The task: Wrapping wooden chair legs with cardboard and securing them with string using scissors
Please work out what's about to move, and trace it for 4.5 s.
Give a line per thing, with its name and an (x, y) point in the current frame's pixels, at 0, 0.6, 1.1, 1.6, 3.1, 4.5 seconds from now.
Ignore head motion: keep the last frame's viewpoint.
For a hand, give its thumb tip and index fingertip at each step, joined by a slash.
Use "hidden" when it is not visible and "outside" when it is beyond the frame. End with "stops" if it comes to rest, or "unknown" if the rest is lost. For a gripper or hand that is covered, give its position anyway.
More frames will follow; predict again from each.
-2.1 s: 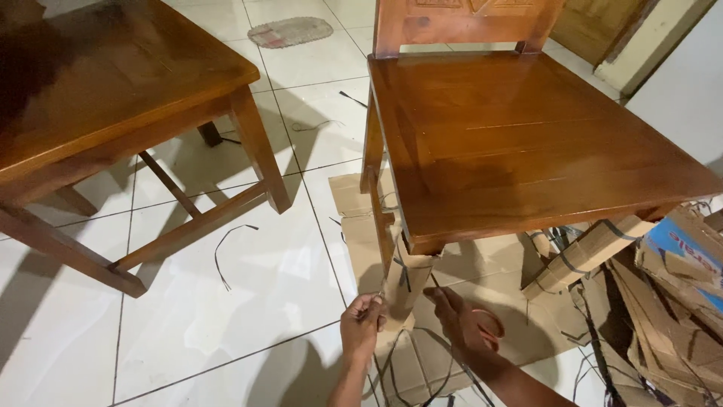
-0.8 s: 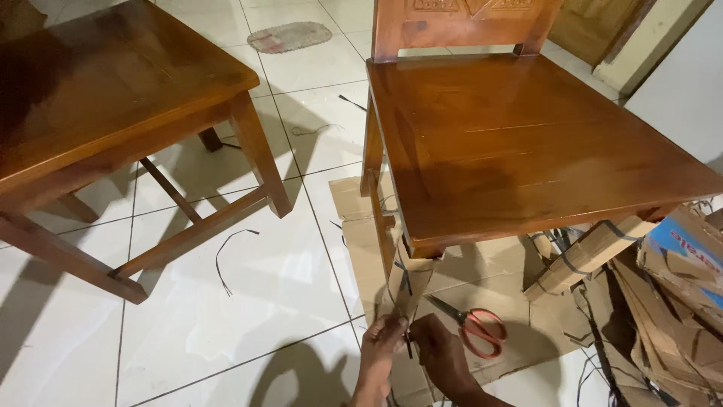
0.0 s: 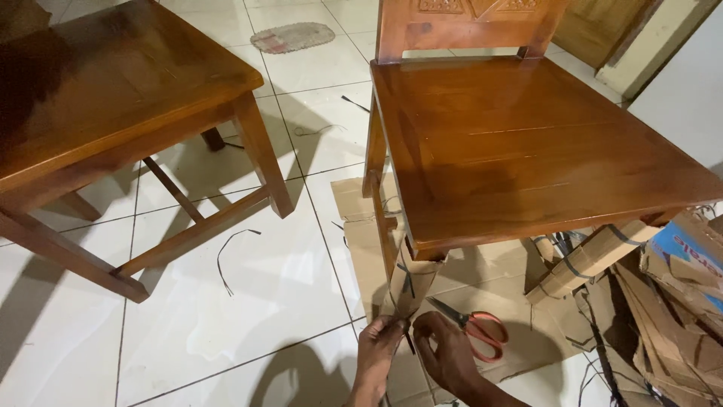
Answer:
long black string: (408, 340) (387, 326) (383, 323) (385, 324) (383, 322) (390, 318)
left hand: (403, 321)/(406, 321) (373, 320)/(385, 316) (377, 307)/(385, 314) (385, 311)/(388, 320) (382, 320)/(385, 318) (379, 293)/(378, 292)
right hand: (418, 333)/(413, 333) (397, 323)/(388, 312) (389, 333)/(382, 326) (397, 328)/(397, 326) (391, 326)/(398, 310) (406, 319)/(396, 322)

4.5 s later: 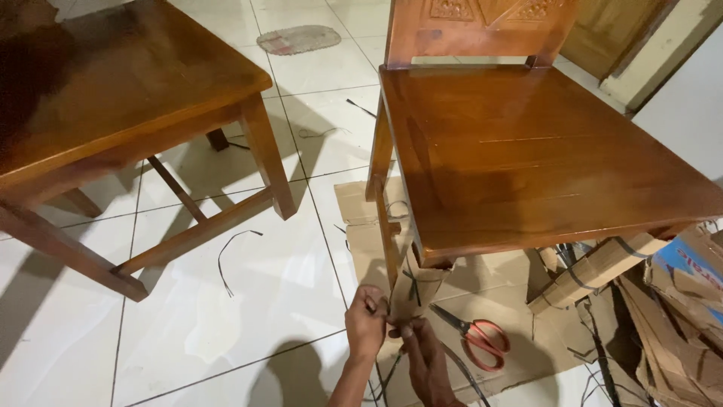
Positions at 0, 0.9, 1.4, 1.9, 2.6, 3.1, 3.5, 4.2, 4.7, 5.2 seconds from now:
long black string: (391, 326) (401, 326) (398, 331) (396, 325) (394, 328) (394, 327) (393, 329) (392, 330) (391, 341) (388, 346)
left hand: (380, 299)/(379, 298) (378, 268)/(384, 275) (384, 313)/(390, 313) (380, 324)/(395, 314) (381, 334)/(393, 320) (381, 332)/(394, 317) (385, 329)/(395, 318) (388, 329)/(395, 316) (380, 330)/(390, 316) (376, 333)/(386, 326)
right hand: (408, 327)/(397, 330) (415, 323)/(416, 339) (412, 327)/(402, 326) (414, 328)/(402, 321) (402, 330)/(397, 323) (400, 328)/(399, 325) (398, 328)/(395, 330) (398, 332)/(389, 329) (398, 328)/(393, 330) (396, 331)/(394, 332)

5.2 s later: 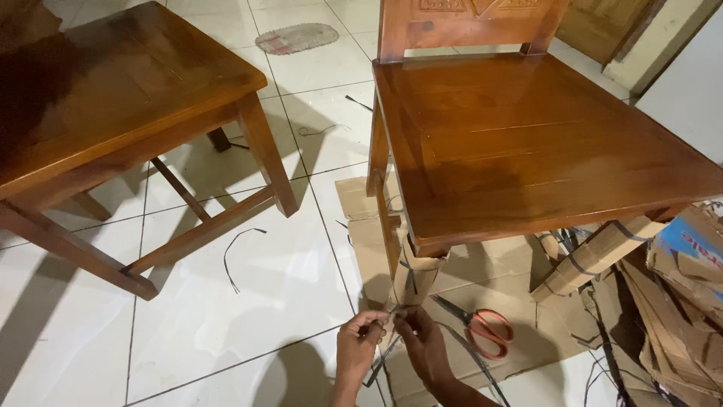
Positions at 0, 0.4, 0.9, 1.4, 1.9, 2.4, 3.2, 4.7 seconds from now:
left hand: (379, 323)/(389, 317) (379, 324)/(392, 315) (390, 325)/(394, 320) (390, 334)/(390, 334) (388, 324)/(386, 316) (393, 315)/(390, 310) (385, 321)/(387, 315) (382, 321)/(387, 326)

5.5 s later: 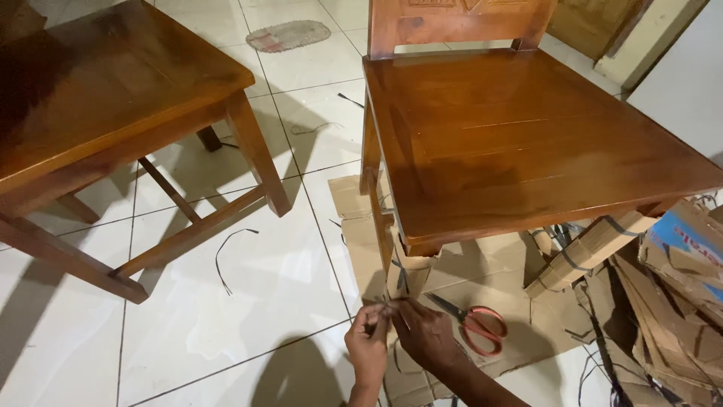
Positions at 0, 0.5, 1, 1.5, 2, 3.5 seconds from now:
right hand: (395, 309)/(389, 308) (400, 314)/(387, 304) (395, 316)/(389, 311) (396, 317)/(389, 313) (396, 315)/(390, 307) (409, 337)/(401, 329)

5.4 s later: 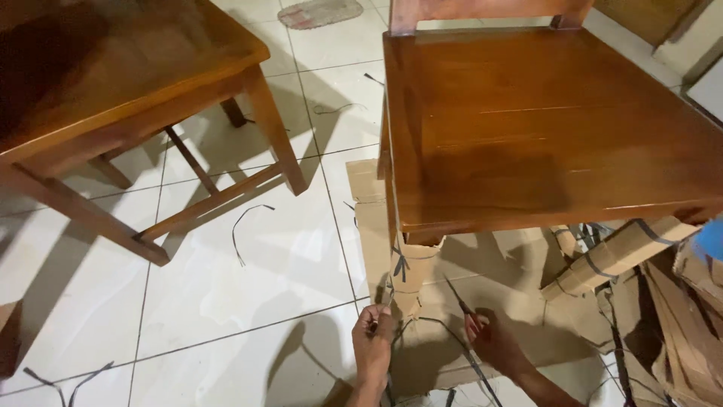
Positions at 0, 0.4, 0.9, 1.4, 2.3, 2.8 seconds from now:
red-handled scissors: (469, 317) (447, 362) (431, 342) (428, 337) (424, 332) (442, 331)
long black string: (404, 322) (403, 328) (398, 331) (398, 332) (395, 338) (392, 352)
left hand: (385, 310)/(390, 313) (388, 316)/(389, 320) (383, 318)/(388, 320) (383, 315)/(387, 322) (382, 319)/(386, 324) (378, 324)/(381, 325)
right hand: (471, 341)/(473, 316) (448, 359)/(446, 357) (418, 348)/(416, 338) (412, 344)/(422, 339) (410, 342)/(419, 337) (451, 350)/(448, 337)

